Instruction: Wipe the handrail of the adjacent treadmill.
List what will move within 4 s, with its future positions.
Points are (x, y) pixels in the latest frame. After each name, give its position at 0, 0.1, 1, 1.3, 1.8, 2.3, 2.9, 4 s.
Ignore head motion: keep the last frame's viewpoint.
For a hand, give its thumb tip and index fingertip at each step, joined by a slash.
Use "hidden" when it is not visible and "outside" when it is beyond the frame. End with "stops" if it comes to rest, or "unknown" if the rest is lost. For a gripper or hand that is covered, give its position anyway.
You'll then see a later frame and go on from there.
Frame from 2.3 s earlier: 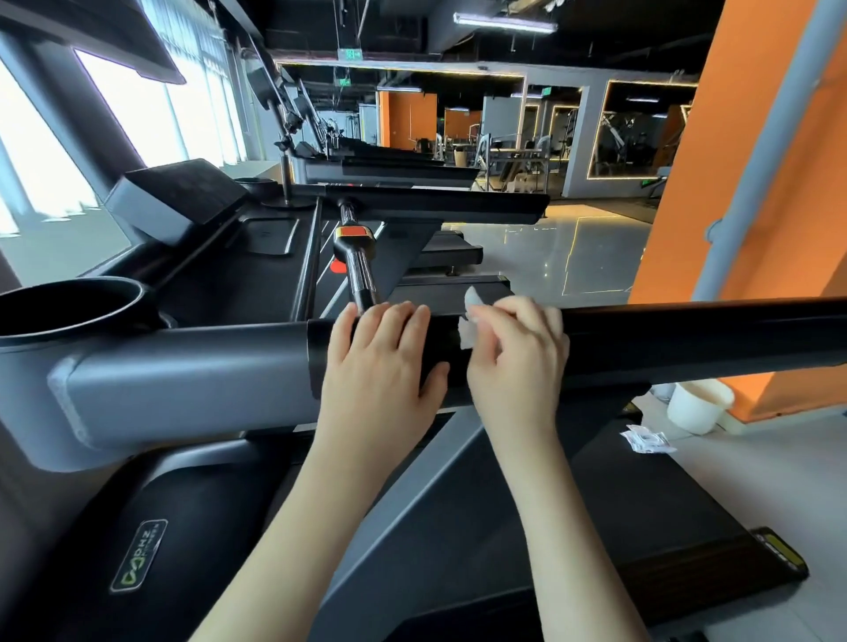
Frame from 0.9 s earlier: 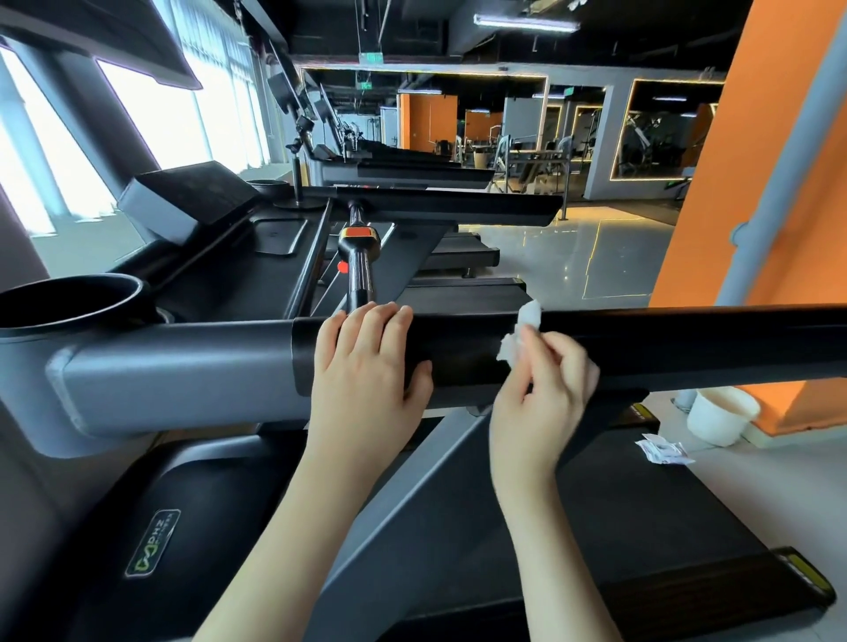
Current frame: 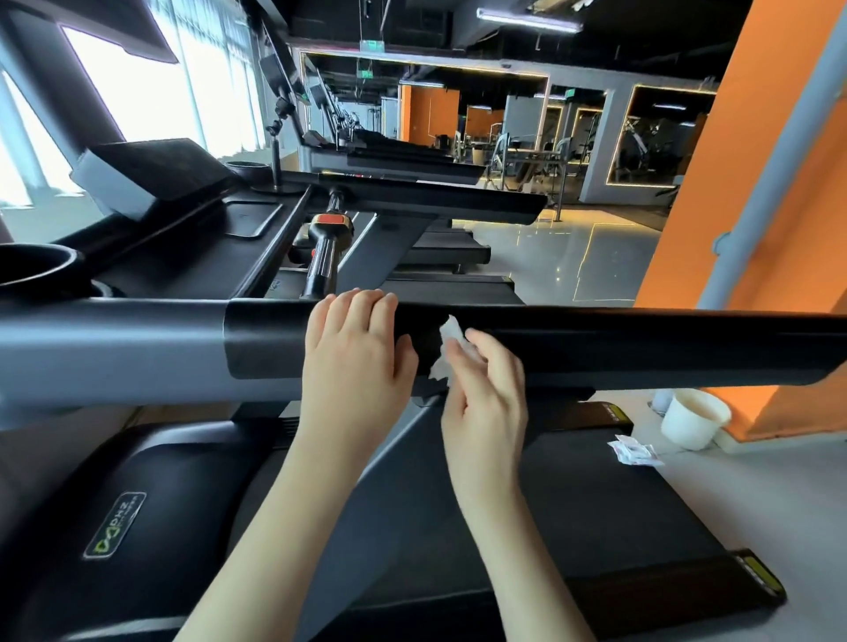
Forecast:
white wet wipe: (451, 347) (481, 342) (511, 344) (502, 323) (524, 309) (501, 350) (532, 367) (584, 313)
left hand: (399, 334)/(380, 309) (394, 335)/(380, 308) (394, 340)/(380, 301) (398, 332)/(380, 307) (406, 321)/(384, 311) (435, 324)/(412, 302) (437, 325)/(413, 303) (463, 333)/(440, 303)
right hand: (476, 363)/(456, 340) (509, 350)/(487, 336) (516, 358)/(521, 337) (525, 343)/(512, 314) (541, 319)/(523, 308) (515, 368)/(510, 339) (548, 374)/(537, 365) (612, 320)/(589, 309)

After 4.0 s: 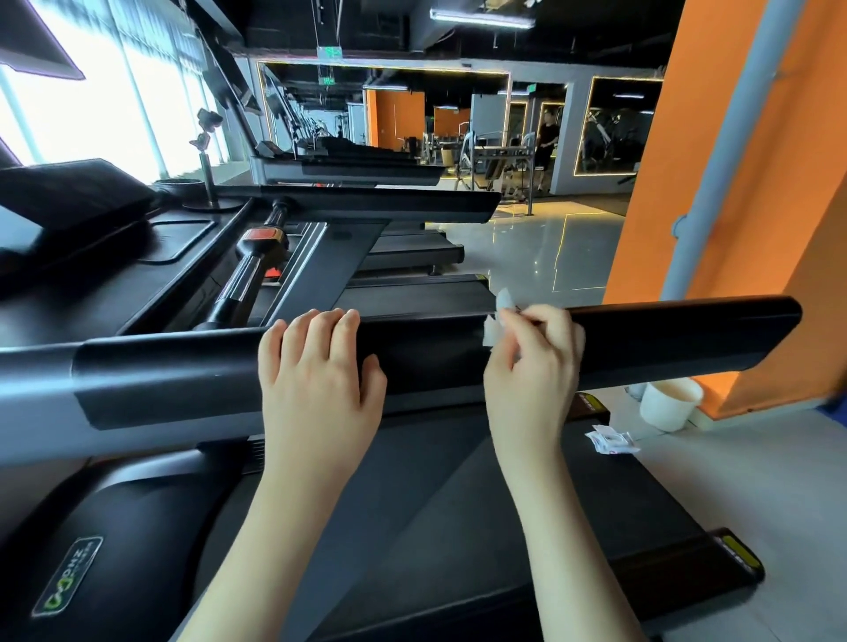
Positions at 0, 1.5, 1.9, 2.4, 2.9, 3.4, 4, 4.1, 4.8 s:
white wet wipe: (496, 319) (519, 314) (537, 319) (505, 372) (533, 338) (556, 315) (567, 334) (578, 342) (594, 331)
left hand: (362, 353)/(341, 321) (408, 358)/(390, 321) (410, 356)/(388, 322) (411, 351)/(387, 320) (416, 352)/(389, 322) (465, 351)/(437, 316) (477, 337)/(451, 315) (476, 336)/(450, 314) (476, 334)/(458, 309)
right hand: (523, 325)/(503, 313) (543, 314)/(519, 297) (569, 329)/(545, 297) (533, 384)/(522, 359) (561, 351)/(549, 329) (585, 321)/(558, 293) (592, 347)/(578, 321) (598, 354)/(588, 332) (605, 341)/(603, 321)

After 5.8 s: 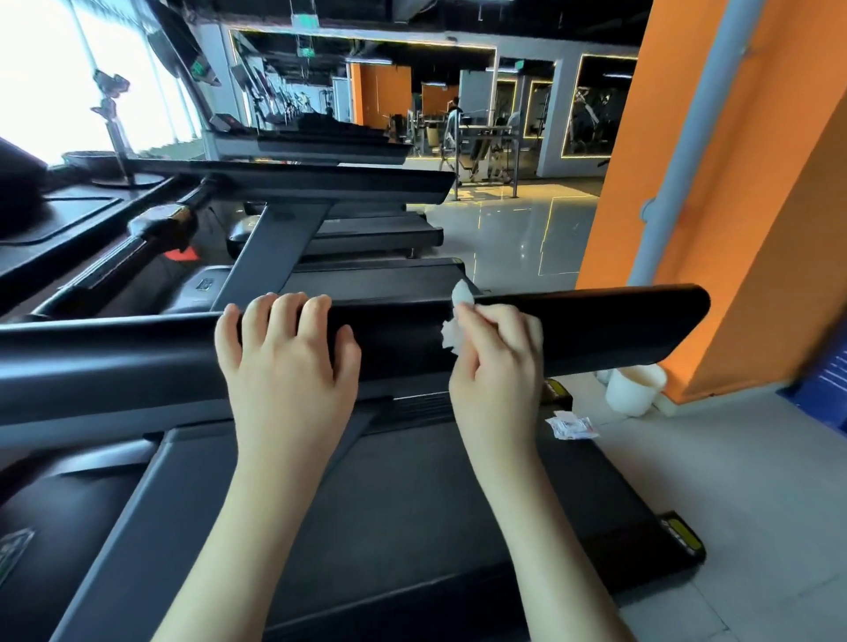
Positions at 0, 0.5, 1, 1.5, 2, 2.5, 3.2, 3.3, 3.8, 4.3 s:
white wet wipe: (455, 319) (490, 344) (503, 355) (482, 313) (526, 303) (553, 337) (566, 312) (553, 314) (546, 292) (585, 308)
left hand: (330, 325)/(310, 310) (332, 326)/(313, 311) (405, 342)/(389, 305) (403, 342)/(388, 303) (404, 344)/(387, 306) (441, 344)/(428, 303) (441, 342)/(425, 306) (442, 342)/(426, 308) (469, 338)/(452, 306) (462, 342)/(451, 302)
right hand: (484, 323)/(462, 303) (512, 353)/(496, 347) (517, 366)/(508, 352) (513, 317)/(480, 293) (554, 315)/(534, 302) (567, 352)/(561, 331) (584, 332)/(576, 305) (578, 335)/(562, 306) (581, 303)/(551, 292) (602, 332)/(589, 308)

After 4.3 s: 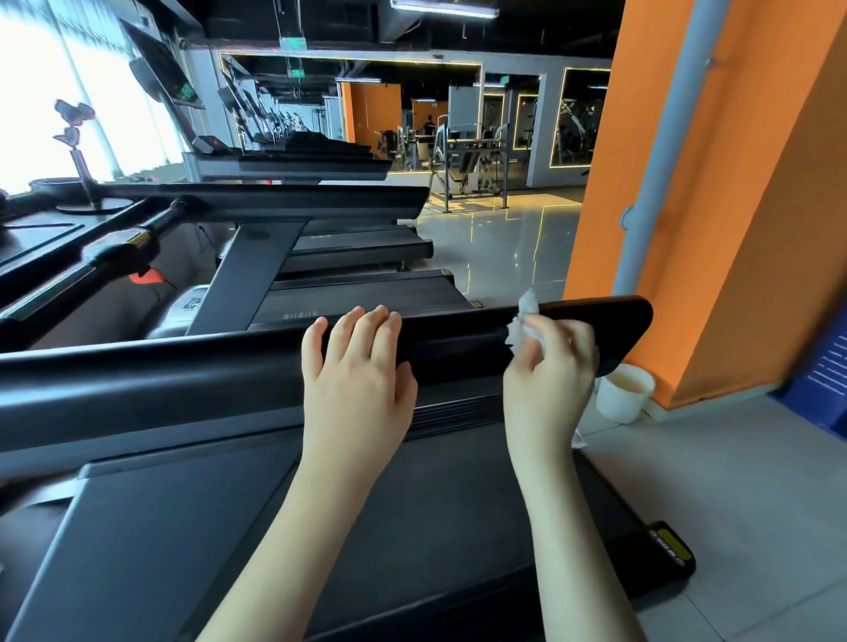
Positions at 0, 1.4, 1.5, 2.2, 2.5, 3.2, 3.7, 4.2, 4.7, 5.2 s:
white wet wipe: (521, 323) (498, 320) (521, 311) (526, 317) (530, 347) (539, 361) (529, 317) (559, 303) (577, 330) (549, 367)
left hand: (393, 362)/(383, 322) (454, 350)/(432, 319) (453, 351)/(435, 317) (446, 351)/(440, 307) (442, 358)/(440, 308) (452, 347)/(435, 313) (468, 342)/(439, 317) (493, 343)/(462, 313) stops
right hand: (539, 347)/(525, 323) (534, 326)/(501, 303) (554, 314)/(522, 294) (552, 326)/(534, 310) (542, 358)/(534, 337) (548, 371)/(545, 350) (563, 323)/(529, 302) (591, 301)/(562, 295) (597, 336)/(583, 336) (569, 371)/(552, 366)

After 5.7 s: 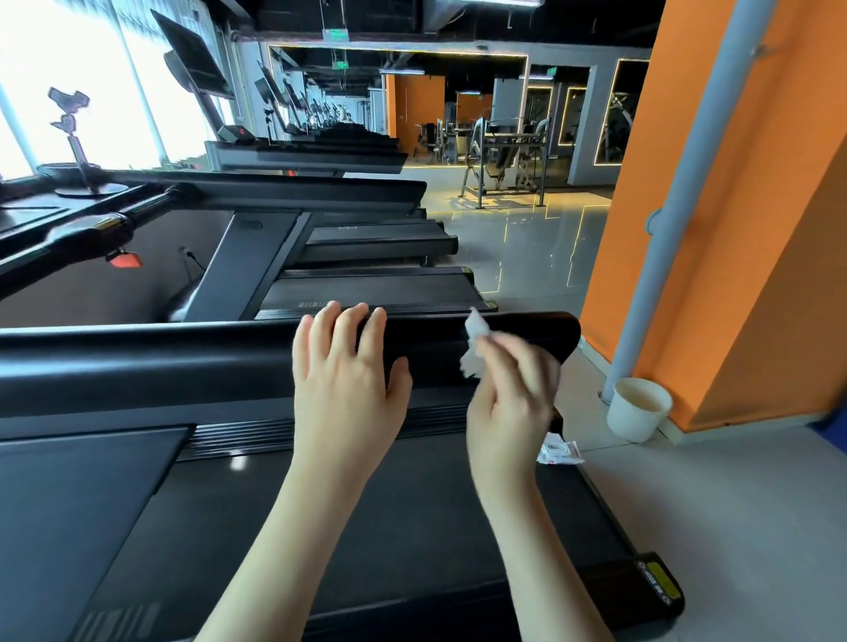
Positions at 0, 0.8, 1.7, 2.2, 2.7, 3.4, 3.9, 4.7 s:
white wet wipe: (474, 344) (495, 324) (512, 374) (514, 351) (531, 309) (549, 344) (546, 366) (558, 345)
left hand: (393, 357)/(367, 317) (417, 355)/(401, 316) (416, 356)/(398, 316) (450, 350)/(422, 313) (465, 349)/(440, 314) (468, 349)/(444, 314) stops
right hand: (507, 358)/(488, 337) (529, 341)/(506, 313) (533, 379)/(520, 367) (543, 360)/(524, 340) (558, 311)/(530, 307) (581, 342)/(555, 331) (575, 362)/(546, 357) (581, 339)/(561, 327)

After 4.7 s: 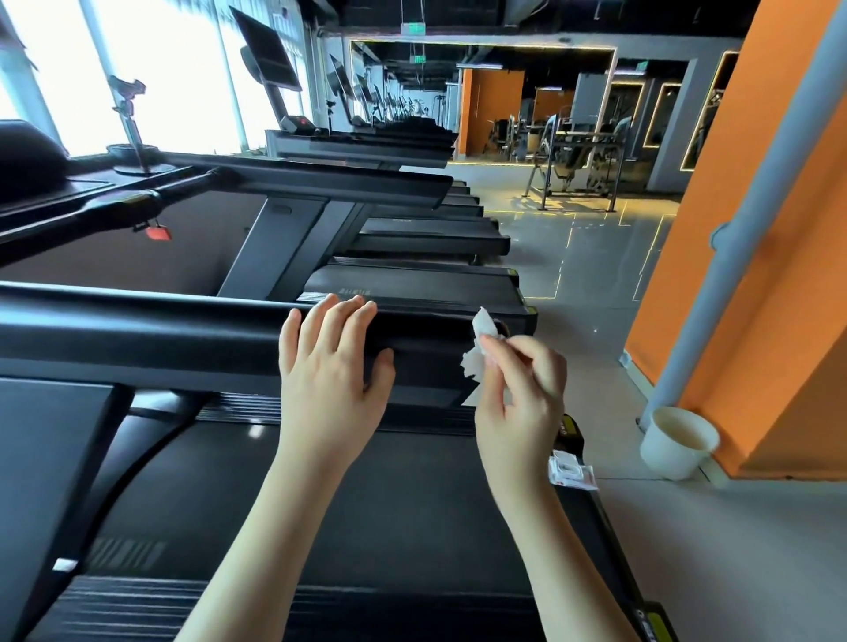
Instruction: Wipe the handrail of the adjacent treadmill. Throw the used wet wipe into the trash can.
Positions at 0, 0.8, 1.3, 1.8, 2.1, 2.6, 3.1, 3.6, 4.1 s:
white wet wipe: (479, 353) (490, 383) (455, 415) (527, 454) (608, 504) outside outside outside (841, 368)
left hand: (381, 346)/(364, 309) (380, 350)/(362, 308) (379, 353)/(361, 309) (428, 439)/(438, 430) (515, 514)/(524, 492) (752, 554)/(759, 545) (829, 483)/(828, 478) (841, 411)/outside (805, 365)/(802, 368)
right hand: (503, 351)/(486, 334) (495, 392)/(486, 400) (464, 414)/(456, 419) (536, 452)/(532, 455) (622, 505)/(623, 498) outside outside outside (841, 368)/(842, 363)

